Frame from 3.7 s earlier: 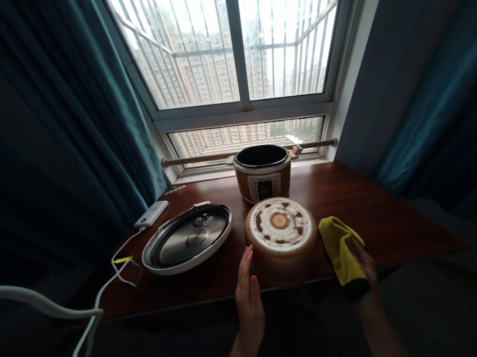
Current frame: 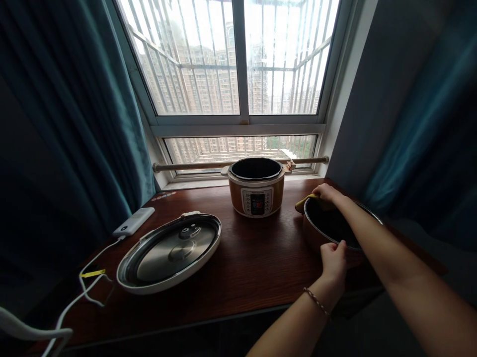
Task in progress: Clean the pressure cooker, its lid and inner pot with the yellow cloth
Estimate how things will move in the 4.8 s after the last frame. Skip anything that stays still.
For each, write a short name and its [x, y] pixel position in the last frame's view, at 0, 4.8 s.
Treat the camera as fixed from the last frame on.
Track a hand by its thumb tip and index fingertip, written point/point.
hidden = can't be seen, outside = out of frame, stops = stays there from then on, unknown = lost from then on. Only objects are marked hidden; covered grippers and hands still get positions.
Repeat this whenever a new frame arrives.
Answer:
yellow cloth with black trim: [308, 202] [266, 270]
round steel pressure cooker lid: [171, 253] [227, 265]
left hand: [346, 238]/[349, 248] [188, 297]/[187, 293]
right hand: [321, 197]/[312, 195] [265, 262]/[264, 262]

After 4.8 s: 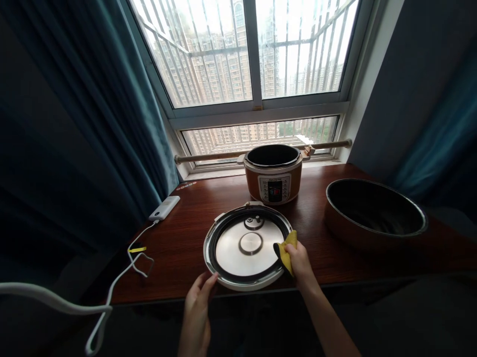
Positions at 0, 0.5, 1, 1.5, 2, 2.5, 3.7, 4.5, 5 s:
yellow cloth with black trim: [286, 252] [309, 251] [294, 268] [268, 285] [272, 288] [275, 286] [258, 280] [265, 278] [269, 276]
round steel pressure cooker lid: [250, 246] [262, 248] [263, 248] stops
left hand: [216, 271]/[215, 268] [233, 278]/[229, 273] [236, 278]/[231, 274] [237, 278]/[232, 272] [237, 282]/[233, 276] [237, 283]/[232, 277] [236, 275]/[230, 269] [234, 270]/[230, 267] [237, 275]/[231, 272]
right hand: [285, 244]/[284, 244] [312, 242]/[306, 250] [284, 272]/[281, 272] [254, 304]/[250, 294] [260, 308]/[252, 296] [268, 307]/[257, 295] [249, 311]/[241, 291] unknown

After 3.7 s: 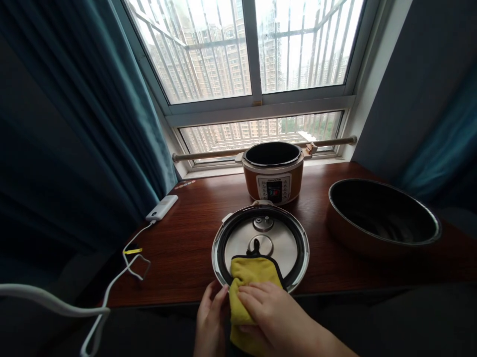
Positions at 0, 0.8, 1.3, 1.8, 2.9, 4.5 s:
yellow cloth with black trim: [253, 294] [260, 291] [265, 289] [291, 244] [262, 260] [239, 236]
left hand: [230, 285]/[225, 277] [228, 280]/[225, 275] [231, 286]/[226, 280] [233, 292]/[227, 286] [232, 280]/[227, 276] [226, 232]/[232, 238]

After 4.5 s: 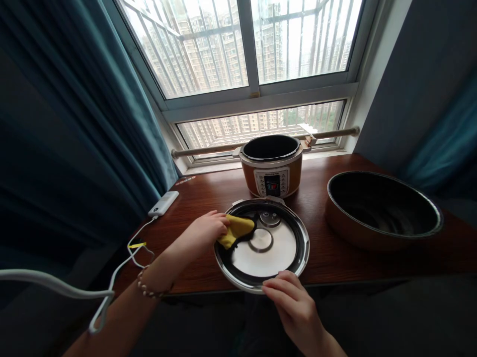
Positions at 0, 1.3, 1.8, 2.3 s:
yellow cloth with black trim: [236, 230] [262, 217] [258, 240] [250, 277]
left hand: [222, 226]/[229, 232] [260, 221]/[275, 220] unknown
right hand: [275, 296]/[263, 290] [280, 297]/[269, 301] [289, 284]/[278, 289] [280, 282]/[268, 285]

